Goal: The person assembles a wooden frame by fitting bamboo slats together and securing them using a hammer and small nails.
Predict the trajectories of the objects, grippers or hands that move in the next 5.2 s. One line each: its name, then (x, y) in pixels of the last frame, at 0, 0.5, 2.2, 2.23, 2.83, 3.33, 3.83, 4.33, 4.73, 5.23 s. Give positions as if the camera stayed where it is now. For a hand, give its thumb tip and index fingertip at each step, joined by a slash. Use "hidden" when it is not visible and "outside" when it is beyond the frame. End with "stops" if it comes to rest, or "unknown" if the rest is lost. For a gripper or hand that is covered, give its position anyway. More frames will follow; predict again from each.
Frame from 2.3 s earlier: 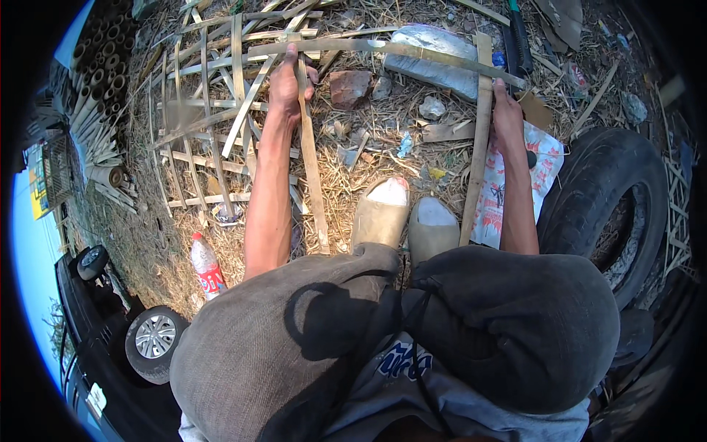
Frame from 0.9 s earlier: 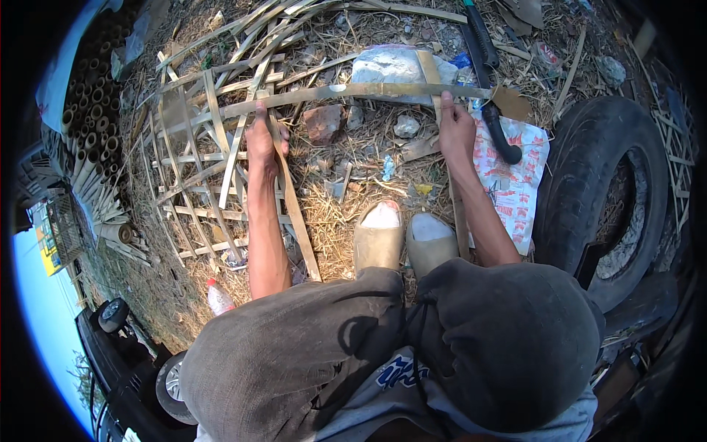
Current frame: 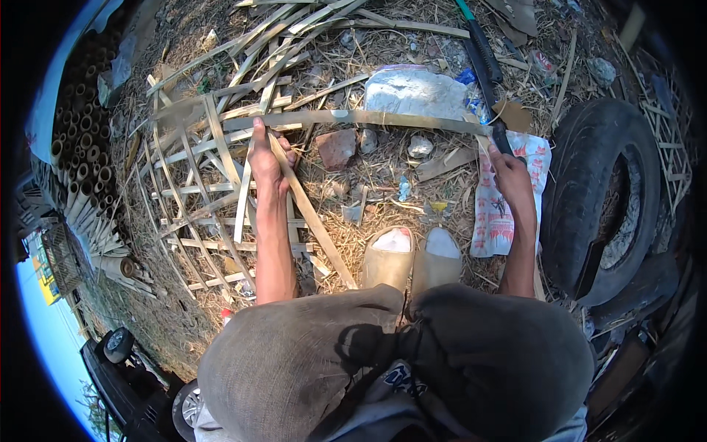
long bamboo slat: (320, 116) (322, 99) (289, 114) stops
short bamboo slat: (506, 204) (479, 202) (466, 147) (467, 146) (445, 139) (445, 120) (451, 115) (440, 121) (434, 112) (445, 192)
left hand: (250, 121)/(273, 134) (251, 116)/(273, 130) (431, 108)/(427, 97) (430, 108)/(427, 98) (428, 109)/(415, 96) (432, 191)/(442, 177) (412, 243)/(417, 236) (299, 165)/(299, 151) (384, 68)/(378, 48) (445, 95)/(422, 71)
right hand: (493, 147)/(493, 170) (484, 128)/(477, 145) (461, 135)/(470, 113) (461, 136)/(470, 113) (442, 136)/(455, 110) (438, 136)/(453, 109) (446, 137)/(456, 112) (434, 137)/(449, 109) (435, 136)/(448, 109) (479, 163)/(488, 163)

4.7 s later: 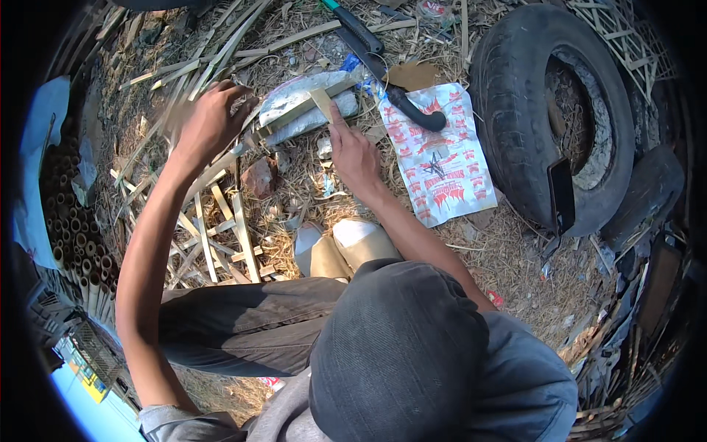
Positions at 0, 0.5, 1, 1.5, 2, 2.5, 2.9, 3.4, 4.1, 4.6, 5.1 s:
long bamboo slat: (219, 166) (222, 163) (233, 160) (223, 168) (224, 170) (224, 170) (229, 164) stops
short bamboo slat: (328, 110) (374, 177) (381, 169) (373, 175) (368, 169) (368, 169) (375, 167) (378, 169) (372, 166) stops
claw hammer with green and black handle: (337, 9) (337, 9) (337, 9) (337, 9) (337, 9) (332, 20) (371, 80) (362, 70) (372, 124) (396, 136) (392, 148)
small nail: hidden hidden (446, 160) (341, 87) (331, 93) (328, 96) (336, 92) hidden hidden hidden hidden
left hand: (255, 100)/(249, 84) (333, 90)/(309, 78) (341, 89)/(320, 81) (335, 98)/(328, 90) stops
right hand: (338, 131)/(341, 101) (392, 137)/(404, 132) (438, 167)/(442, 168) (344, 80)/(347, 80) (334, 72)/(344, 68) (362, 53)/(381, 55) (376, 114)/(386, 124) (357, 81)/(358, 106) (378, 141)/(380, 158) (405, 153)/(404, 180) (373, 169)/(392, 180)

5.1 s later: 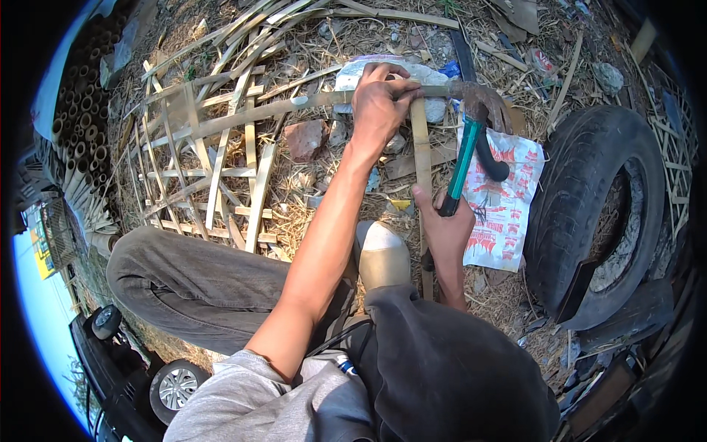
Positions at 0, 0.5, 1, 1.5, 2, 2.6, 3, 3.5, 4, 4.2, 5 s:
long bamboo slat: (268, 109) (267, 109) (258, 114) (243, 117) (240, 115) (244, 110) (245, 110) (243, 109) (243, 110) (244, 111) (256, 117)
short bamboo slat: (423, 180) (418, 178) (415, 177) (411, 173) (406, 174) (409, 178) (403, 179) (405, 178) (404, 180) (417, 191) (414, 181)
claw hammer with green and black handle: (460, 177) (456, 162) (458, 165) (456, 167) (448, 166) stops
small nail: hidden (408, 74) hidden hidden hidden (393, 82) (400, 83) (397, 88) (400, 86) (410, 88) (399, 80)
left hand: (416, 96)/(418, 83) (407, 81)/(405, 68) (330, 71)/(328, 62) (294, 67)/(290, 63) (309, 66)/(300, 60) (390, 87)/(385, 77) (394, 86)/(390, 81) (394, 90)/(392, 82) (394, 88)/(393, 78) (409, 92)/(411, 83) (395, 83)/(395, 73)
right hand: (425, 186)/(437, 205) (416, 182)/(430, 185) (412, 183)/(430, 192) (409, 186)/(434, 196) (407, 182)/(430, 196) (407, 186)/(434, 192) (403, 184)/(431, 192) (406, 186)/(424, 197) (409, 187)/(431, 198) (421, 193)/(440, 200) (415, 185)/(435, 197)

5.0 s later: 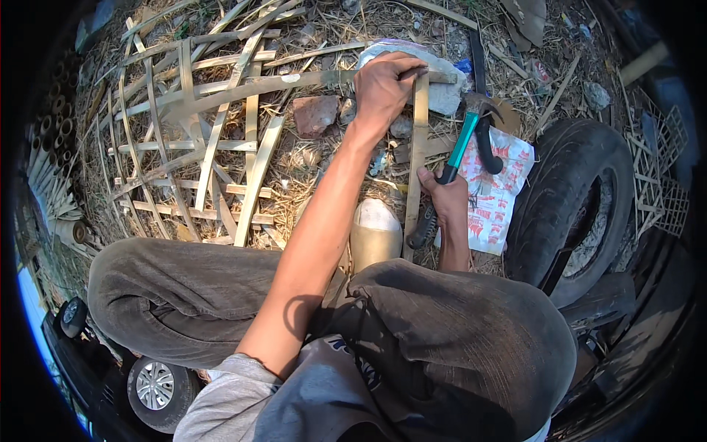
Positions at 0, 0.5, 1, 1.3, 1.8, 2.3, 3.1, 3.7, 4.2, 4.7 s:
short bamboo slat: (416, 166) (408, 163) (415, 172) (415, 170) (416, 169) (410, 169) (410, 141) (415, 146) stops
claw hammer with green and black handle: (456, 157) (449, 147) (467, 165) (446, 148) (451, 151) (440, 156) (425, 145) (437, 150) (436, 151) (431, 152)
small nail: (424, 70) (420, 68) (422, 72) (423, 71) (423, 74) (417, 75) (411, 76) (421, 77) stops
left hand: (420, 73)/(421, 62) (420, 73)/(415, 61) (416, 75)/(419, 65) (417, 75)/(419, 65) (423, 80)/(421, 68) (416, 80)/(416, 70) (408, 83)/(412, 70) stops
right hand: (417, 169)/(435, 182) (413, 167)/(431, 178) (440, 167)/(441, 192) (448, 167)/(428, 188) (449, 165)/(426, 188) (438, 171)/(420, 195) (425, 167)/(414, 183) (432, 169)/(416, 183) stops

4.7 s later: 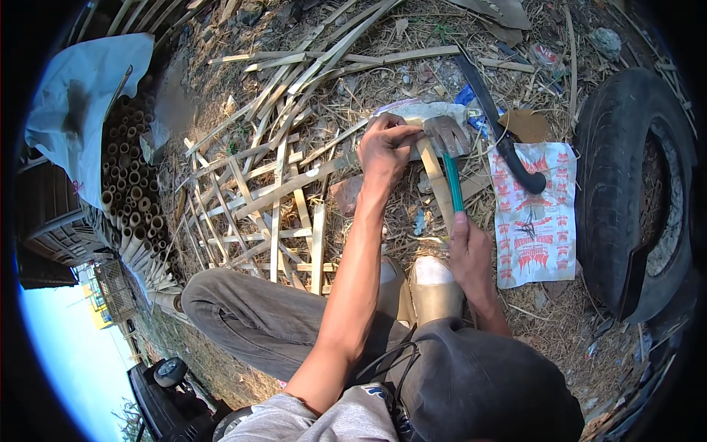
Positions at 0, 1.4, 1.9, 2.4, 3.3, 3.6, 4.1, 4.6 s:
claw hammer with green and black handle: (456, 197) (456, 201) (450, 199) (455, 196) (473, 209) (475, 185) (476, 182) (465, 180)
left hand: (417, 139)/(416, 126) (415, 139)/(413, 129) (418, 139)/(416, 129) (423, 142)/(412, 125) (432, 152)/(406, 112) (434, 155)/(401, 116) (421, 149)/(400, 129) (428, 145)/(404, 119)
right hand: (459, 217)/(454, 235) (450, 220)/(445, 238) (447, 220)/(444, 237) (458, 215)/(452, 238) (453, 221)/(462, 239) (442, 211)/(461, 211) stops

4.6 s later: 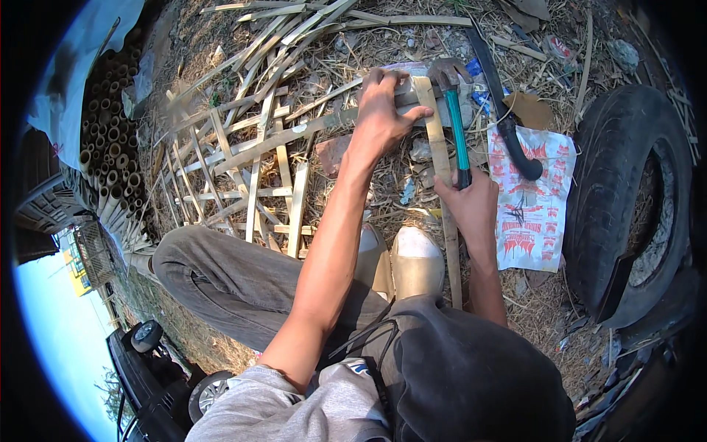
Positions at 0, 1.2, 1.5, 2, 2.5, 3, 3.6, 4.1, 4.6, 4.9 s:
claw hammer with green and black handle: (462, 155) (465, 155) (484, 152) (454, 165) (473, 170) (466, 175) (484, 166) (518, 173) (529, 184) (499, 167)
left hand: (428, 113)/(405, 83) (432, 124)/(413, 78) (432, 124)/(417, 80) (433, 121)/(419, 80) (433, 122)/(419, 81) (436, 123)/(421, 80) (428, 124)/(411, 81) (432, 126)/(418, 81) (437, 134)/(426, 76) (436, 134)/(425, 76)
right hand: (438, 181)/(457, 185) (437, 178)/(461, 190) (472, 169)/(465, 194) (460, 181)/(451, 213) (472, 187)/(451, 218) (476, 192)/(455, 214) (486, 184)/(461, 214) (513, 194)/(477, 216) (514, 206)/(483, 215) (500, 189)/(473, 216)

